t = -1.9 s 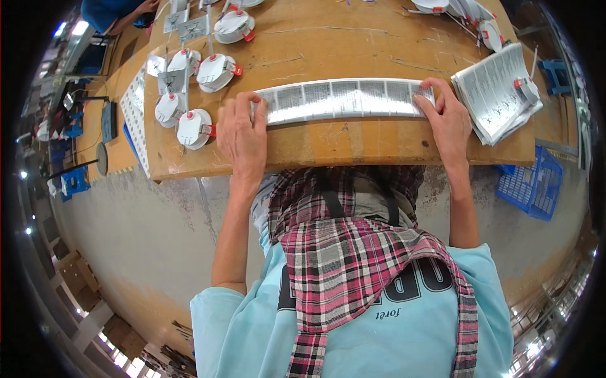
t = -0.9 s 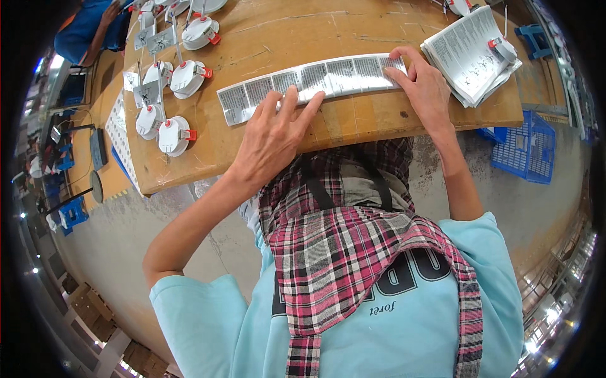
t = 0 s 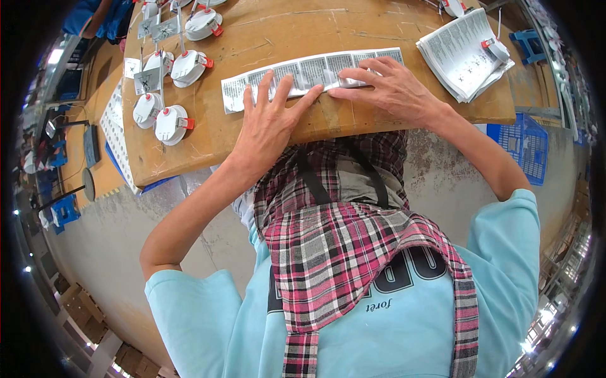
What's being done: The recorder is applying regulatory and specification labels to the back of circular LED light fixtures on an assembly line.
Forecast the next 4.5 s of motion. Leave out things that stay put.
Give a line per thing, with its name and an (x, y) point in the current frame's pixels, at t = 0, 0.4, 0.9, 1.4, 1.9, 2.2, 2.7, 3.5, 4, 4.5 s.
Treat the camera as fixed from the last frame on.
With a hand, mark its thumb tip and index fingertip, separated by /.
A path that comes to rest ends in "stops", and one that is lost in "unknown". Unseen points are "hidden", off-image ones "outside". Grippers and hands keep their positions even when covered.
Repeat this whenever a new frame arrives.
long silver label sheet: (312, 74) (314, 72) (314, 71) (310, 74) (312, 71) (311, 68) (314, 87) (327, 101) (371, 73) (343, 72)
left hand: (276, 114)/(320, 87) (270, 113)/(319, 87) (277, 110)/(316, 86) (258, 119)/(296, 89) (218, 133)/(224, 110) (287, 90)/(293, 77) (295, 76)/(298, 69) (294, 83)/(288, 81) (206, 91)/(205, 91) (320, 48)/(321, 43)
right hand: (368, 94)/(335, 91) (406, 100)/(379, 84) (395, 78)/(384, 59) (345, 105)/(334, 91) (348, 93)/(338, 83) (338, 88)/(333, 75) (342, 68)/(339, 63) (355, 68)/(350, 54) (429, 73)/(425, 69) (397, 80)/(400, 66)

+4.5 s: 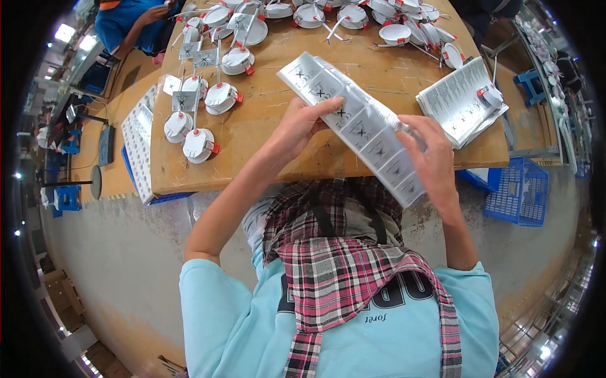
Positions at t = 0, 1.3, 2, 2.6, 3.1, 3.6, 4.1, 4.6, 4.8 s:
long silver label sheet: (358, 125) (391, 129) stops
round white LED downlight with red clips and cable: (309, 16) (309, 16) (309, 16) (326, 29) (326, 33) (350, 105) (340, 131) (326, 116) (304, 108)
left hand: (340, 100)/(341, 95) (266, 16)/(266, 8) (328, 27)/(329, 20) (317, 30)/(321, 19) (307, 29)/(313, 12) (364, 85)/(365, 81) (343, 109)/(340, 112) (326, 96)/(323, 95) (301, 87)/(293, 78)
right hand: (403, 133)/(407, 121) (421, 115)/(427, 94) (408, 129)/(407, 117) (325, 62)/(321, 53) (365, 7)/(361, 14) (392, 31)/(381, 37) (359, 41)/(350, 51) (354, 32)/(341, 36) (371, 54)/(364, 49)

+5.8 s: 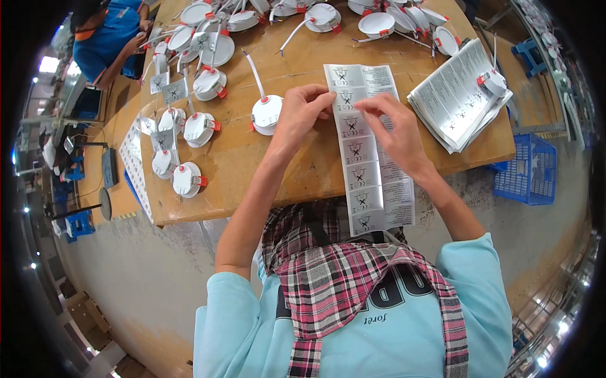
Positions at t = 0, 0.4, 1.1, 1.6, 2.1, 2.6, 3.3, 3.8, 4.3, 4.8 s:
single silver regulatory label: hidden hidden hidden hidden hidden (374, 56) (356, 68) (340, 93) (337, 85) (291, 126)
left hand: (334, 94)/(337, 94) (335, 102)/(338, 96) (337, 104)/(335, 99) (339, 102)/(339, 98) (340, 101)/(341, 98) (327, 97)/(327, 95) (328, 60)/(356, 72) (322, 90)/(330, 85) (263, 90)/(257, 80) (232, 136)/(253, 112)
right hand: (368, 115)/(360, 107) (348, 95)/(348, 89) (351, 103)/(353, 100) (351, 96)/(352, 92) (351, 96)/(353, 93) (392, 54)/(387, 53) (375, 78)/(375, 71) (355, 111)/(357, 81) (347, 83)/(347, 82) (312, 109)/(307, 109)

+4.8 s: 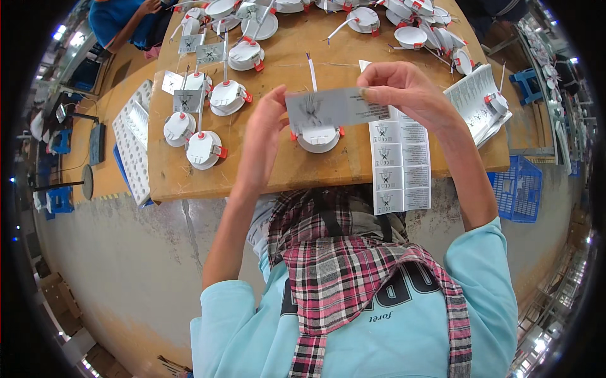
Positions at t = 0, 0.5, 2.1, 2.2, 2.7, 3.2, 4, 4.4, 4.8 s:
round white LED downlight with red clips and cable: (317, 134) (317, 134) (317, 134) (317, 134) (317, 134) (317, 134) (332, 127) (333, 129) (335, 132)
single silver regulatory label: (336, 108) (332, 104) (318, 82) (319, 82) (318, 81) (320, 79) (333, 72) (327, 71) (332, 76)
left hand: (275, 107)/(288, 92) (308, 94)/(310, 95) (304, 75)/(305, 79) (304, 75)/(306, 79) (302, 75)/(306, 78) (308, 74)/(312, 74) (341, 139)/(324, 107) (340, 140)/(325, 109) (342, 145)/(328, 113)
right hand: (368, 94)/(356, 94) (347, 95)/(340, 84) (333, 77)/(330, 66) (333, 76)/(330, 64) (333, 76)/(329, 64) (339, 66)/(341, 57) (335, 59)/(344, 68) (340, 60)/(345, 67) (338, 84)/(345, 80)

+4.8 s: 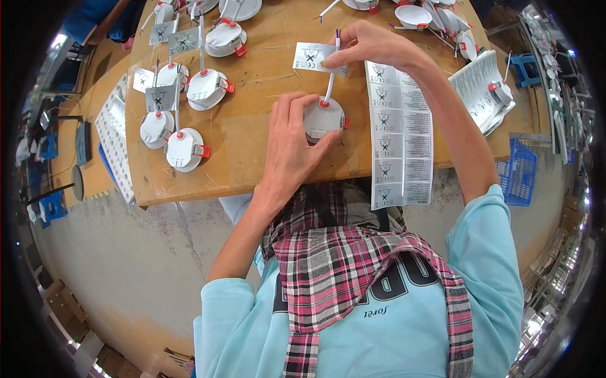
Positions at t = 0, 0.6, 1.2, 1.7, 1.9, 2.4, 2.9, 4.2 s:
left hand: (331, 133)/(315, 99) (301, 98)/(292, 73) (325, 51)/(336, 52) (311, 56)/(322, 47) (307, 58)/(319, 49) (304, 57)/(313, 55) stops
right hand: (325, 67)/(333, 61) (334, 55)/(335, 54) (340, 68)/(345, 58) (333, 60)/(338, 47) (337, 56)/(340, 49) (340, 49)/(339, 47) (336, 49)/(344, 47) (333, 55)/(344, 49)

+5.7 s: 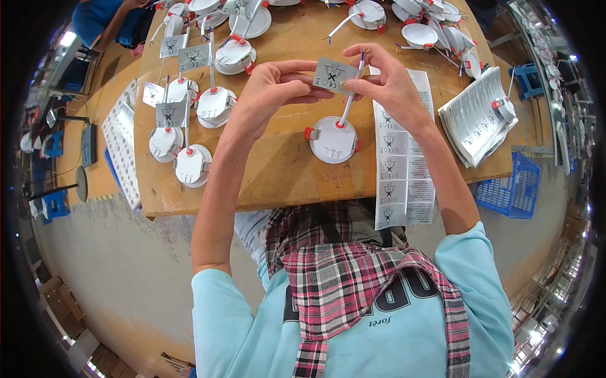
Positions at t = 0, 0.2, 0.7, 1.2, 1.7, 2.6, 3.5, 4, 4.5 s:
round white LED downlight with red clips and cable: (333, 140) (333, 140) (333, 140) (333, 140) (333, 140) (334, 128) (293, 179) (295, 185) (297, 191)
single silver regulatory label: (335, 76) (337, 76) (334, 77) (327, 78) (327, 79) (336, 68) (335, 83) (330, 89) (340, 115)
left hand: (312, 81)/(321, 69) (311, 71)/(320, 64) (323, 72)/(326, 76) (316, 68)/(320, 72) (314, 70)/(318, 74) (332, 90)/(310, 71) (279, 164)/(291, 151) unknown
right hand: (348, 83)/(347, 57) (350, 84)/(348, 53) (355, 65)/(349, 65) (347, 70)/(348, 69) (342, 75)/(343, 73) (354, 65)/(351, 69) (393, 58)/(343, 78) (362, 72)/(340, 92) (334, 96)/(317, 94)

